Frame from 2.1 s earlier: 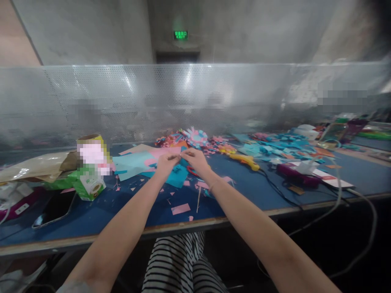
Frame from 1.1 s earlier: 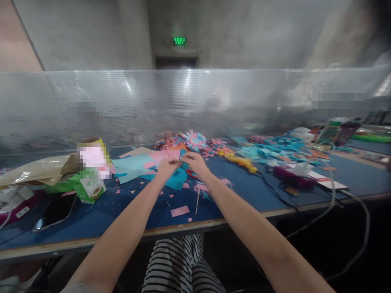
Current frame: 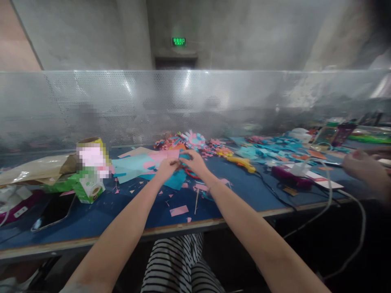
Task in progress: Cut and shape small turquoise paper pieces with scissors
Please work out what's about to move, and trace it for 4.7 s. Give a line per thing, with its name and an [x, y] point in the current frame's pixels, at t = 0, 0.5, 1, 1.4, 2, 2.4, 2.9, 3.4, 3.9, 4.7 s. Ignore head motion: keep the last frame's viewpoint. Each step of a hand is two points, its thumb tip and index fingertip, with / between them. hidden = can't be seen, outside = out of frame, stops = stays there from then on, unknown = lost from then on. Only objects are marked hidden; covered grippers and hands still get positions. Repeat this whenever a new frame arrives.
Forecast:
left hand: [182, 163]/[182, 166] [183, 164]/[181, 167] [181, 161]/[178, 160] [180, 160]/[178, 160] [180, 160]/[177, 158] [180, 159]/[179, 157] [179, 160]/[178, 156] [180, 160]/[178, 157] [179, 159]/[177, 156] [178, 158]/[177, 154]

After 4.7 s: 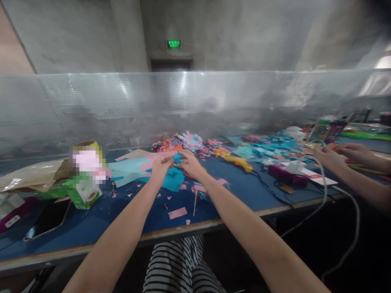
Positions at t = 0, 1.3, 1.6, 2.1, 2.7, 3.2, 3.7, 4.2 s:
left hand: [176, 160]/[174, 156] [176, 160]/[175, 158] [178, 160]/[176, 156] [179, 160]/[177, 156] [176, 159]/[175, 156] [173, 157]/[172, 157] [177, 161]/[176, 160] [178, 166]/[174, 165]
right hand: [180, 162]/[176, 152] [182, 162]/[177, 160] [183, 162]/[176, 158] [183, 161]/[177, 159] [182, 161]/[179, 159] [180, 158]/[179, 160] [179, 158]/[179, 160] [178, 162]/[177, 162]

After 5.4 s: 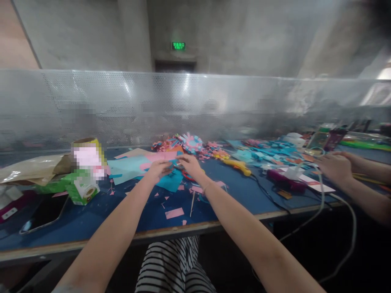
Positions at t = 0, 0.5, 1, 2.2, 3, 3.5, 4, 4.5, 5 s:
left hand: [174, 163]/[170, 163] [175, 165]/[172, 164] [171, 163]/[170, 164] [176, 163]/[173, 163] [176, 167]/[175, 168] stops

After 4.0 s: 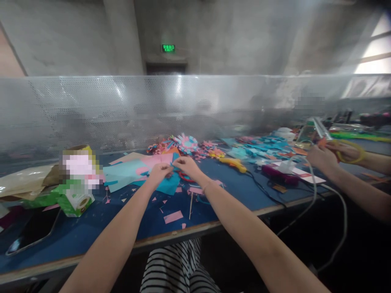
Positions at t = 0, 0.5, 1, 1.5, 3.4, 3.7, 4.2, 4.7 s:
left hand: [175, 168]/[172, 172] [174, 167]/[171, 173] [173, 166]/[170, 170] [174, 167]/[171, 174] [174, 170]/[171, 175] [176, 168]/[173, 175] [177, 171]/[174, 179] [178, 177]/[169, 184]
right hand: [173, 164]/[174, 166] [175, 162]/[174, 163] [174, 164]/[174, 165] [174, 163]/[177, 165] [173, 163]/[175, 167] [172, 164]/[173, 166] [169, 165]/[174, 169] [169, 168]/[172, 179]

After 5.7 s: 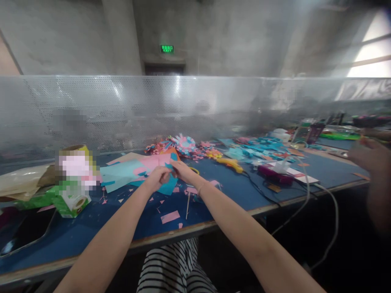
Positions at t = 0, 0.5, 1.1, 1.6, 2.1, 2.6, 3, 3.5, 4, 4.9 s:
left hand: [171, 170]/[163, 178] [167, 172]/[164, 179] [171, 166]/[170, 167] [169, 165]/[167, 163] [169, 164]/[164, 164] [170, 165]/[166, 165] [170, 165]/[166, 166] [171, 166]/[166, 166] [170, 166]/[166, 166] [173, 166]/[169, 167]

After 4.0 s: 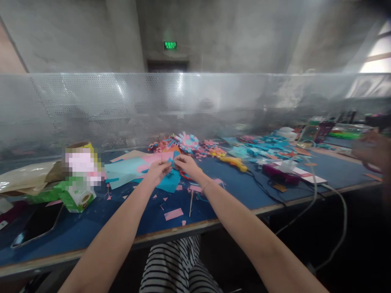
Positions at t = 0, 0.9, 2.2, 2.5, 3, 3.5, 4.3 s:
left hand: [173, 163]/[169, 164] [176, 163]/[172, 165] [173, 163]/[171, 164] [174, 163]/[171, 164] [175, 163]/[171, 166] [174, 167]/[167, 171] [174, 163]/[170, 164]

